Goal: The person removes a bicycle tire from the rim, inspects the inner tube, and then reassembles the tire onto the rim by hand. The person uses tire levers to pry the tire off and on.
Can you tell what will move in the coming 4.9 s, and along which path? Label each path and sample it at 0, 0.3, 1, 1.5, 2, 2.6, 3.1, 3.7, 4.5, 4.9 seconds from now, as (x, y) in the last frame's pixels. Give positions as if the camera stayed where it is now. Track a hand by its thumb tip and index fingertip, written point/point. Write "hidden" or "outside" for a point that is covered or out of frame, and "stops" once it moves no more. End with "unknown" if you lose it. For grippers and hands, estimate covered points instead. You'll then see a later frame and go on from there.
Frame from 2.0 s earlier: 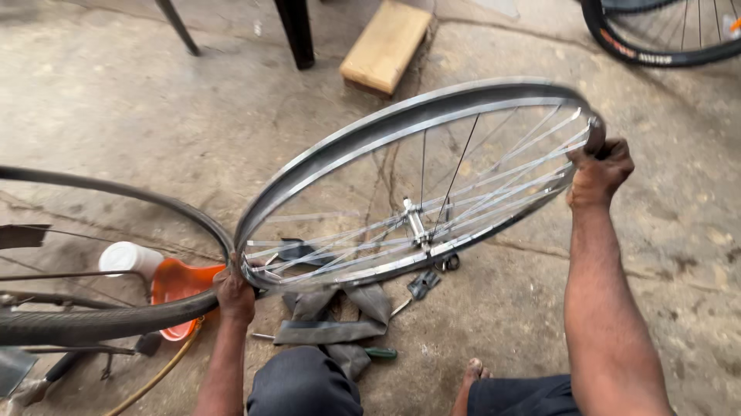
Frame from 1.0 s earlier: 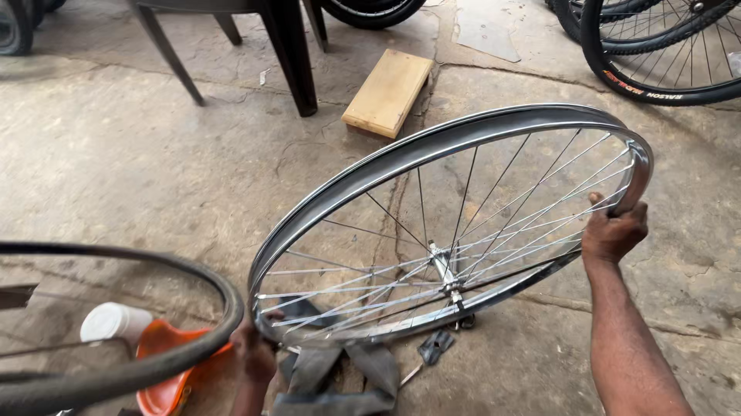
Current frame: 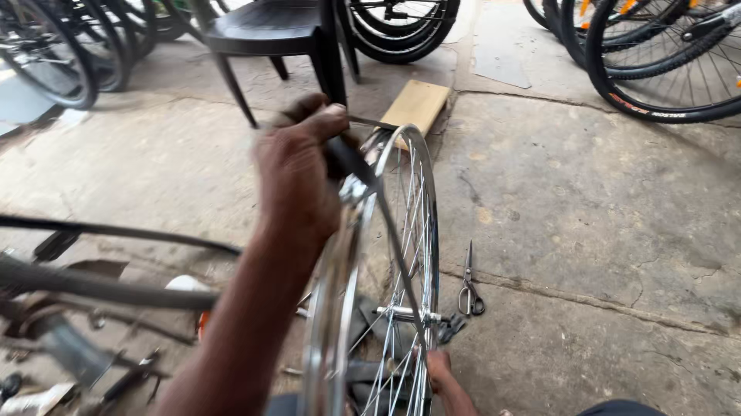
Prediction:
silver spoked bicycle wheel: (388, 295) (414, 300) (420, 311) (430, 313) (422, 312) (418, 312) (388, 328) (415, 302) (381, 266) (352, 235)
black rubber rim strip: (368, 176) (398, 215) (370, 284) (405, 235) (378, 235) (374, 282) (370, 256) (422, 291) (389, 261) (361, 228)
left hand: (342, 108)/(327, 87) (366, 180)/(366, 157) outside/(306, 384) (369, 237)/(371, 208) (338, 273)/(332, 235) outside (313, 334)/(302, 300) outside (410, 348)/(416, 327) (332, 157)/(337, 154)
right hand: (411, 339)/(415, 351) (426, 344)/(430, 353) (440, 351)/(450, 359) (442, 355)/(455, 363) (445, 352)/(461, 360) (443, 351)/(461, 358) (395, 400)/(382, 404) outside (419, 405)/outside (419, 334)/(417, 333)

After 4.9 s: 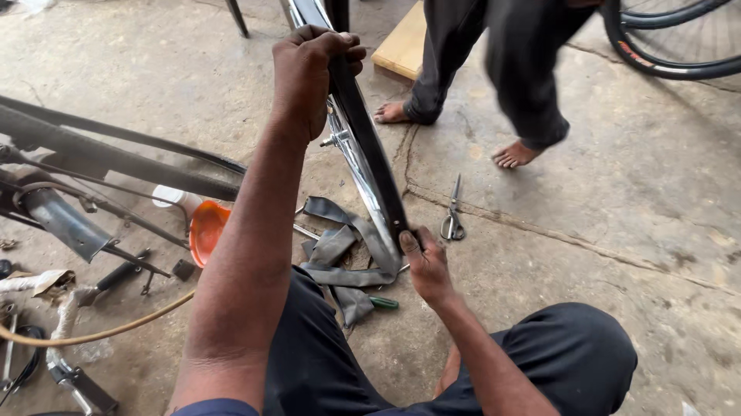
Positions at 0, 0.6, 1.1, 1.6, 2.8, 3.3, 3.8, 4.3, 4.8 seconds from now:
silver spoked bicycle wheel: (353, 133) (328, 112) (341, 125) (338, 120) (349, 166) (431, 180) (406, 168) (386, 195) (392, 200)
black rubber rim strip: (362, 127) (333, 106) (352, 126) (354, 128) hidden hidden (379, 219) hidden hidden
black treaded bicycle tire: (104, 150) (104, 150) (104, 150) (104, 150) (104, 150) (104, 150) (104, 150) (104, 150) (192, 153)
left hand: (342, 41)/(346, 40) (356, 142)/(352, 133) (374, 151)/(370, 150) (375, 162)/(369, 156) (406, 169)/(386, 165) unknown
right hand: (407, 236)/(403, 239) (396, 211)/(392, 223) (400, 216)/(397, 215) (396, 216)/(395, 221) (384, 247)/(379, 226) (445, 211)/(449, 204) (454, 223)/(464, 217) (448, 273)/(452, 263) (398, 188)/(398, 185)

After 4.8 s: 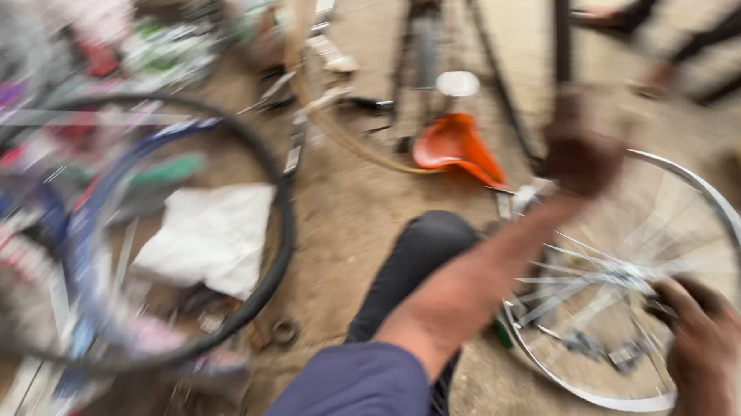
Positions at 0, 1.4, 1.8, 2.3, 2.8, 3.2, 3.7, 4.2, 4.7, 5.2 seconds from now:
black treaded bicycle tire: (533, 75) outside (658, 40) outside outside outside outside outside outside outside
left hand: (630, 111)/(593, 97) (682, 8)/outside outside outside outside outside outside outside outside outside
right hand: (671, 288)/(668, 285) (645, 331)/(638, 321) (640, 315)/(636, 304) outside outside outside outside outside outside outside

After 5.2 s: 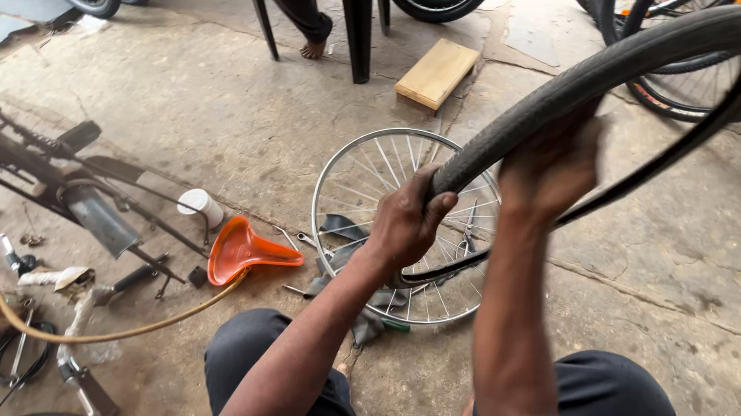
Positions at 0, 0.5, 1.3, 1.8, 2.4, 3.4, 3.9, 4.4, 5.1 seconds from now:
black treaded bicycle tire: (567, 150) (567, 150) (569, 146) (546, 154) (501, 161) (512, 176) (436, 168) (411, 213) (410, 219)
left hand: (451, 193)/(440, 164) (445, 194)/(432, 152) (417, 167)/(410, 150) (400, 160)/(396, 165) (382, 152)/(371, 153) (361, 150)/(341, 121) (322, 168)/(306, 161) (309, 214)/(295, 213) (311, 220)/(297, 221)
right hand: (595, 129)/(589, 94) (536, 156)/(526, 123) (499, 140)/(483, 126) (370, 231)/(367, 221) (414, 173)/(399, 156) (547, 271)/(559, 280) (550, 223)/(577, 230) (518, 235)/(542, 239) (519, 240)/(544, 243)

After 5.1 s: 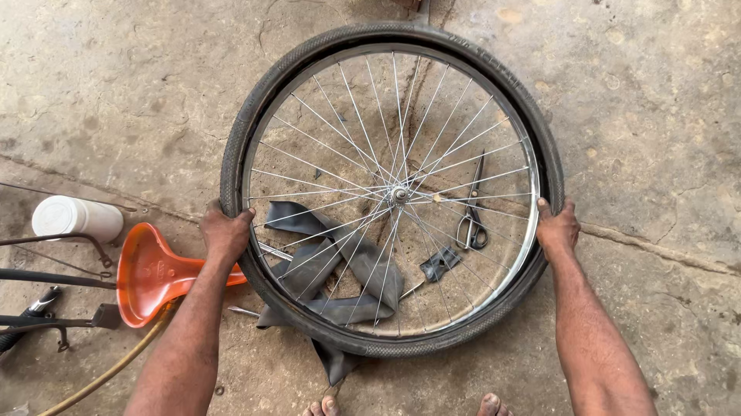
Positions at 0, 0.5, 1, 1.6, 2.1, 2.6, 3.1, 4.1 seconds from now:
left hand: (252, 209)/(233, 211) (248, 211)/(233, 211) (260, 217)/(227, 211) (285, 265)/(271, 259) (290, 277)/(286, 271) (301, 285)/(293, 281) (298, 276)/(284, 274) (285, 275)/(273, 272)
right hand: (539, 200)/(570, 199) (538, 196)/(568, 195) (534, 208)/(568, 205) (428, 265)/(447, 250) (415, 276)/(433, 258) (388, 281)/(396, 262) (363, 290)/(377, 262) (370, 344)/(380, 334)

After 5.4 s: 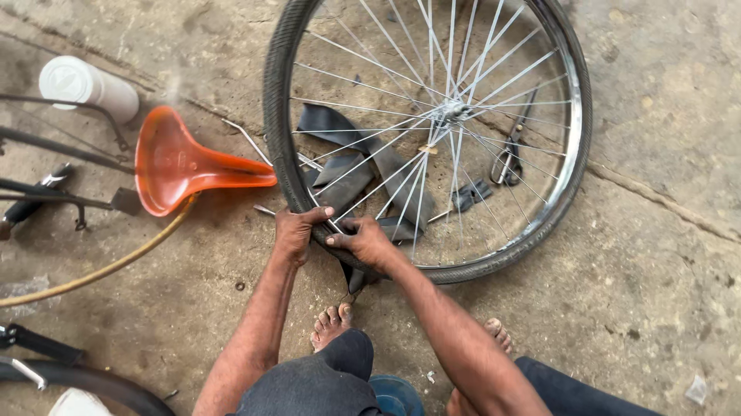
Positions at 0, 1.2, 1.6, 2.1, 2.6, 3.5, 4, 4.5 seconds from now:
silver spoked bicycle wheel: (446, 113) (445, 114) (444, 119) (437, 125) (438, 137) (455, 149) stops
black treaded bicycle tire: (428, 116) (437, 124) (446, 126) (439, 135) (451, 150) (461, 163) stops
inflated black inner tube: (52, 402) (52, 402) (52, 402) (52, 402) outside outside outside (601, 134)
left hand: (330, 210)/(320, 202) (320, 194)/(320, 189) (328, 197)/(319, 201) (260, 263)/(224, 259) outside unknown
right hand: (328, 242)/(337, 226) (328, 233)/(329, 205) (395, 205)/(374, 201) (353, 222)/(348, 214) (354, 183)/(350, 170) (416, 208)/(427, 121) outside (542, 210)/(532, 139)

